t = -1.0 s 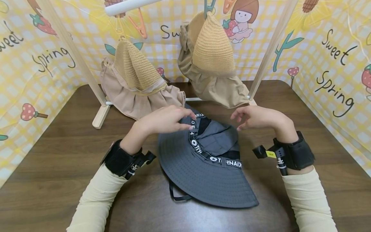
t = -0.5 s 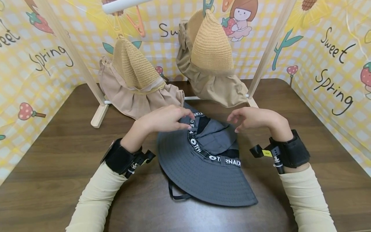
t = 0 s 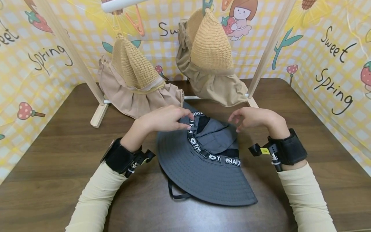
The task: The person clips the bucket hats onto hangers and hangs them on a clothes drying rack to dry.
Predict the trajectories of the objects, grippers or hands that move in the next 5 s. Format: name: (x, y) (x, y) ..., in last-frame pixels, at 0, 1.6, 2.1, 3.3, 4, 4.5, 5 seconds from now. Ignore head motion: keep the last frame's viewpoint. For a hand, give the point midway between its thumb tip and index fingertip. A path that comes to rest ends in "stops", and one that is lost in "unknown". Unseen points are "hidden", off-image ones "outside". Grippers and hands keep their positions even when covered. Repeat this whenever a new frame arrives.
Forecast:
left hand: (187, 124) (183, 125) (183, 124) (182, 127) (182, 129) stops

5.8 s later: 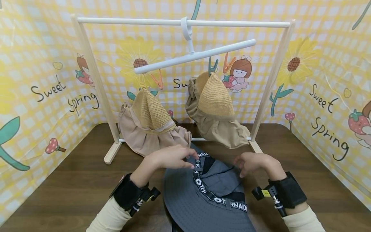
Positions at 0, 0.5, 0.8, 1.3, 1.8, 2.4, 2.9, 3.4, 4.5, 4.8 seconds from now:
dark gray bucket hat: (210, 195) (210, 195) (210, 195) (210, 195) (210, 194) (207, 196) (206, 196) (208, 192) (218, 187) (220, 185)
right hand: (231, 170) (231, 170) (229, 169) (229, 168) (231, 173) (232, 169) (228, 166) (225, 154) (228, 142) (228, 140)

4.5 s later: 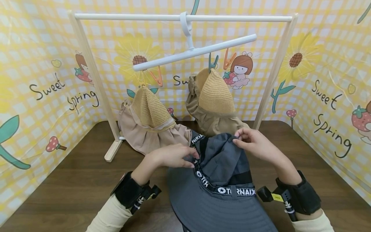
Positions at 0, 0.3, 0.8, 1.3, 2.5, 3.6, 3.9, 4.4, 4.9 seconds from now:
dark gray bucket hat: (218, 186) (220, 184) (221, 182) (221, 178) (228, 164) (224, 159) (223, 158) (221, 146) (213, 137)
left hand: (190, 163) (190, 162) (190, 161) (189, 159) (186, 154) (184, 151) (183, 150) (181, 146) (176, 139)
right hand: (228, 140) (229, 137) (228, 136) (227, 133) (223, 117) (217, 113) (216, 113) (210, 104) (204, 98)

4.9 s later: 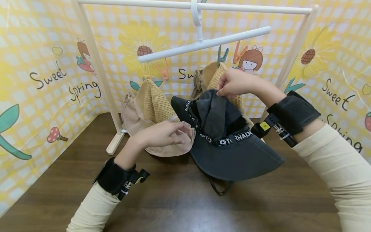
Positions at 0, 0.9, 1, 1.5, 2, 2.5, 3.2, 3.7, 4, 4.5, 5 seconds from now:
dark gray bucket hat: (223, 137) (215, 129) (213, 129) (208, 125) (203, 120) (199, 118) (196, 117) (195, 120) stops
left hand: (181, 136) (159, 80) (155, 75) (154, 74) (158, 68) (167, 71) stops
right hand: (212, 94) (203, 88) (200, 88) (195, 85) (190, 81) (184, 81) (180, 79) (178, 82) (176, 83) (175, 84) (173, 84)

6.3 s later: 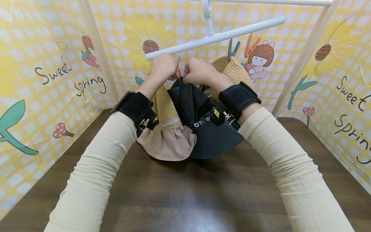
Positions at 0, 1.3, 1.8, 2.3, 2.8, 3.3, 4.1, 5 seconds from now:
right hand: (179, 80) (179, 79) (179, 79) (179, 78) (180, 77) (182, 74) (179, 72) (178, 73)

